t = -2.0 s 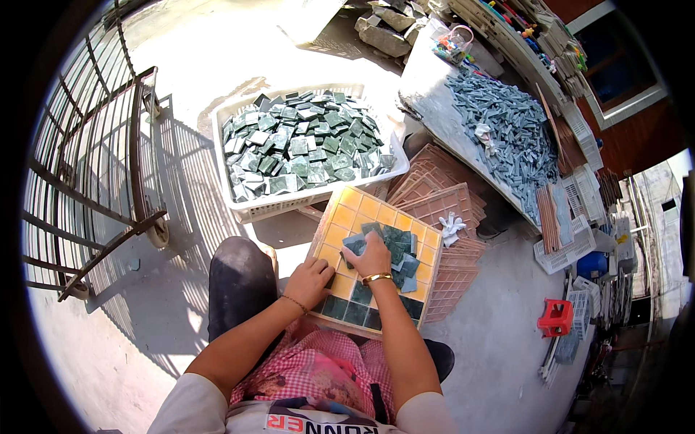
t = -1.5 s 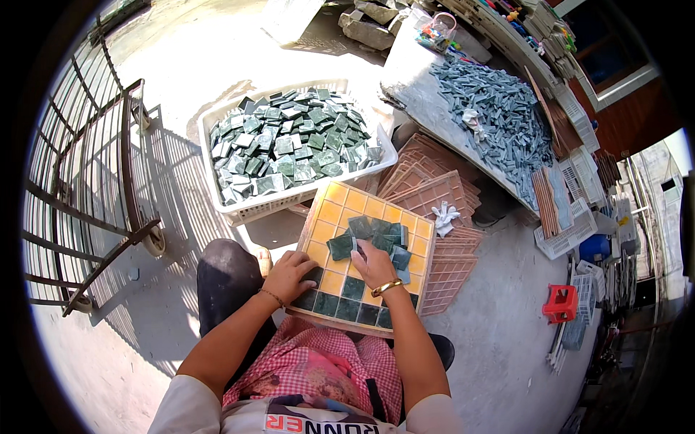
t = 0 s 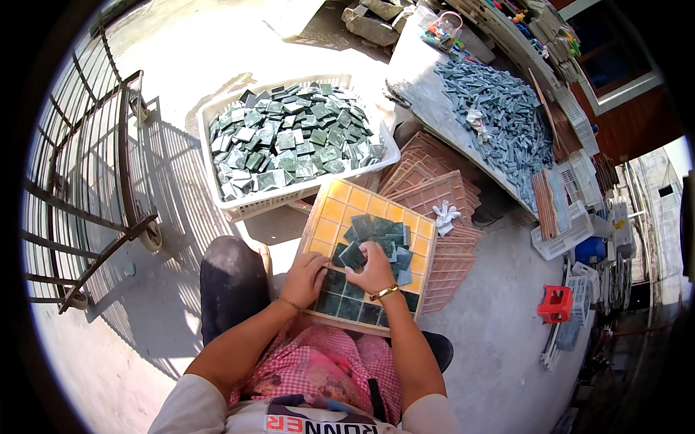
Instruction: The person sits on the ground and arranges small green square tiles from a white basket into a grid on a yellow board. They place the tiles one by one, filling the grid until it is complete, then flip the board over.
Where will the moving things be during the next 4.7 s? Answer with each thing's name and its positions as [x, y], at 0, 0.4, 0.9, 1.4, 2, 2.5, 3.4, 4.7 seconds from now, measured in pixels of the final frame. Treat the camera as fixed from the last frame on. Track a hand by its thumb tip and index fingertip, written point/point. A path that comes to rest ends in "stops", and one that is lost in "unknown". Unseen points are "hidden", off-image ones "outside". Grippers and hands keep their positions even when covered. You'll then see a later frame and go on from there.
green square tile: [341, 256] [348, 256] [316, 252] stops
left hand: [324, 273]/[327, 260] [339, 269]/[345, 243] [311, 263]/[313, 240] [313, 266]/[315, 241] [311, 265]/[322, 241] [307, 250]/[312, 234] [356, 263]/[379, 238] [387, 286]/[391, 260]
right hand: [347, 267]/[362, 248] [376, 307]/[384, 285] [373, 305]/[381, 288] [333, 270]/[338, 241] [343, 270]/[348, 250] [377, 273]/[388, 260] [392, 250]/[399, 236] [406, 287]/[411, 267]

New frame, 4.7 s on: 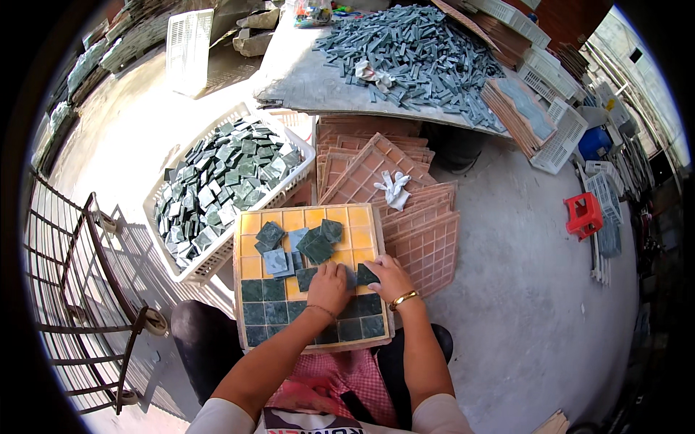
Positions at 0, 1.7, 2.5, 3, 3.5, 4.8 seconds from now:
green square tile: [306, 279] [305, 277] [307, 276] [319, 287] stops
green square tile: [316, 246] [316, 246] [316, 246] [316, 246] [316, 247] [374, 257]
left hand: [351, 294]/[343, 266] [325, 307]/[327, 289] [322, 301]/[323, 276] [316, 301]/[314, 277] [316, 297]/[319, 277] [338, 267]/[342, 247]
right hand: [372, 288]/[368, 264] [365, 289]/[367, 282] [346, 274]/[351, 270] [351, 273]/[355, 269] [321, 261]/[332, 241] [378, 270]/[374, 246]

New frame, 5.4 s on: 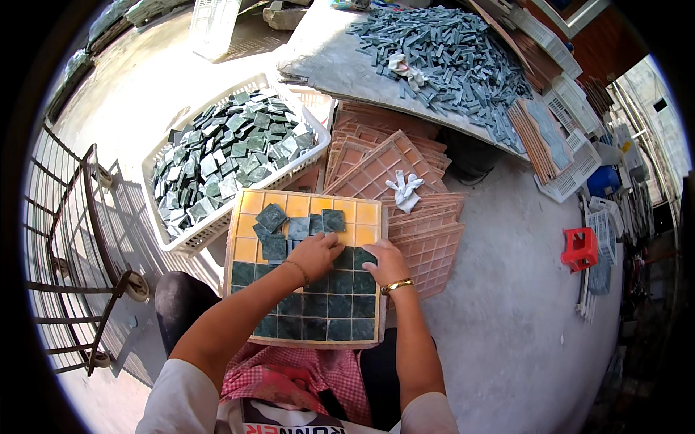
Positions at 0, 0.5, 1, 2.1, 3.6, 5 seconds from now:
left hand: [331, 266]/[341, 246] [310, 257]/[325, 242] unknown
right hand: [365, 267]/[365, 247] [347, 262]/[350, 247] [327, 255]/[331, 230] [303, 258]/[297, 225] [306, 293]/[308, 281] [280, 246]/[288, 224]

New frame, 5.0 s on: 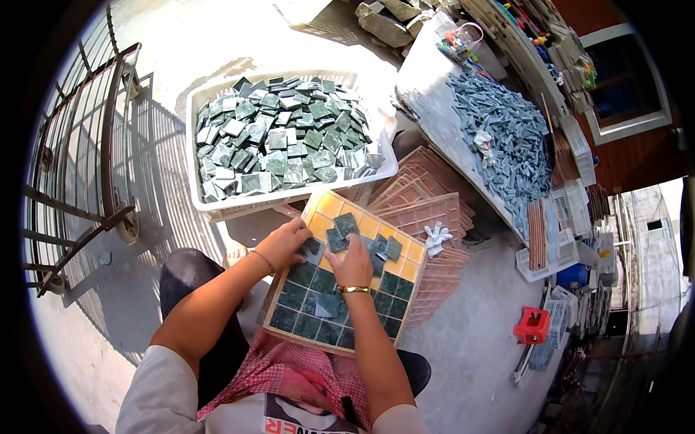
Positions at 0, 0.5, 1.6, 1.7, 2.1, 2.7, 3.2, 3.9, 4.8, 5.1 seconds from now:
green square tile: [346, 225] [346, 225] [346, 225] [346, 225] [346, 227] [356, 232] [339, 202] [325, 214] [334, 209] [331, 206]
green square tile: [338, 241] [337, 261] stops
left hand: [304, 261]/[311, 236] [306, 259]/[311, 239] [307, 252]/[320, 239] [306, 249]/[314, 232] [304, 257]/[312, 245] [307, 238]/[308, 232] [307, 225]/[305, 222] [314, 225]/[318, 205] [323, 220]/[334, 199] [322, 219]/[334, 200]
right hand: [332, 253]/[349, 237] [350, 257]/[346, 248] [331, 271]/[339, 259] [339, 267]/[347, 256] [337, 241]/[357, 220] [345, 243]/[366, 230] [338, 218]/[346, 194] [344, 241]/[365, 222] [365, 217]/[365, 208] [360, 219]/[360, 206]

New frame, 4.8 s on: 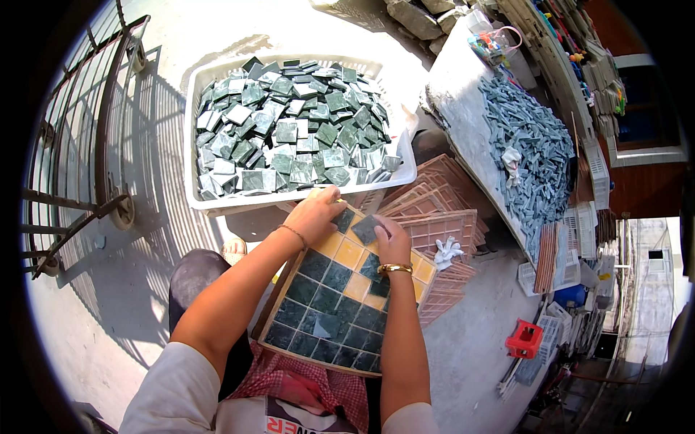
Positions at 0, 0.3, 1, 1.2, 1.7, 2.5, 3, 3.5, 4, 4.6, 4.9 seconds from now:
yellow grid board: [346, 288] [346, 288] [345, 288] [345, 287] [346, 287] [347, 288] [349, 289] [343, 301] [343, 301] [343, 301] [351, 291]
green square tile: [367, 229] [364, 228] [372, 217] [364, 208] hidden hidden hidden hidden hidden [377, 215] [401, 234]
green square tile: [371, 267] [371, 267] [371, 267] [371, 267] [374, 266] [353, 252] stops
left hand: [330, 228]/[345, 206] [329, 226]/[344, 206] [327, 220]/[336, 200] [324, 217]/[331, 200] [317, 205]/[318, 196] [320, 202]/[322, 189] [323, 209]/[325, 196] [300, 220]/[306, 203] [294, 215]/[299, 200] [311, 226]/[318, 205] [328, 225]/[331, 213]
right hand: [376, 228]/[376, 218] [370, 229]/[371, 215] [364, 238]/[374, 231] [368, 246]/[377, 230] [376, 273]/[384, 255] [355, 267]/[362, 245] [353, 263]/[356, 243] [351, 220]/[348, 220] [333, 233]/[332, 231] [378, 223]/[376, 214] [406, 231]/[400, 222]

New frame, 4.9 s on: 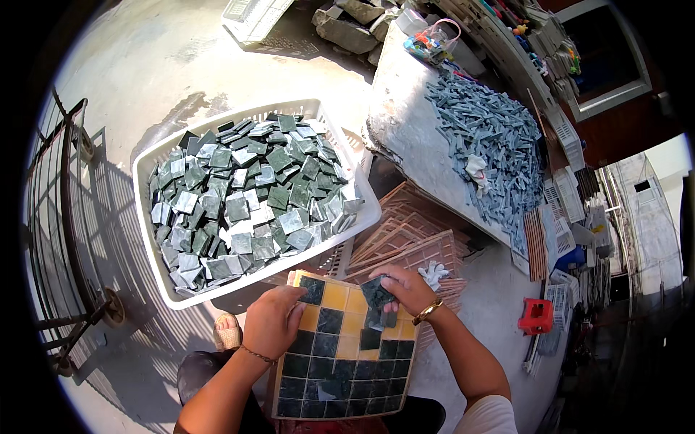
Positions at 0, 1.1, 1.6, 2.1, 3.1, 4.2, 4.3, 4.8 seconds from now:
green square tile: [377, 292] [385, 368] [408, 299] [405, 304] stops
gray-green square tile: [329, 391] [329, 391] [329, 391] [329, 391] [344, 366] [357, 337] stops
green square tile: [389, 317] [389, 317] [389, 317] [389, 317] [393, 349] [411, 330] [410, 329] [415, 325]
left hand: [301, 307]/[301, 293] [370, 369]/[376, 363] [324, 312]/[329, 303] [334, 350]/[336, 339] [324, 373]/[336, 349] [338, 345]/[349, 321] stops
right hand: [382, 284]/[374, 275] [398, 365]/[398, 353] [413, 296]/[412, 286] [396, 316]/[403, 294] [374, 354]/[380, 330] [402, 339]/[410, 314] [402, 340]/[409, 315] [419, 327]/[418, 318]

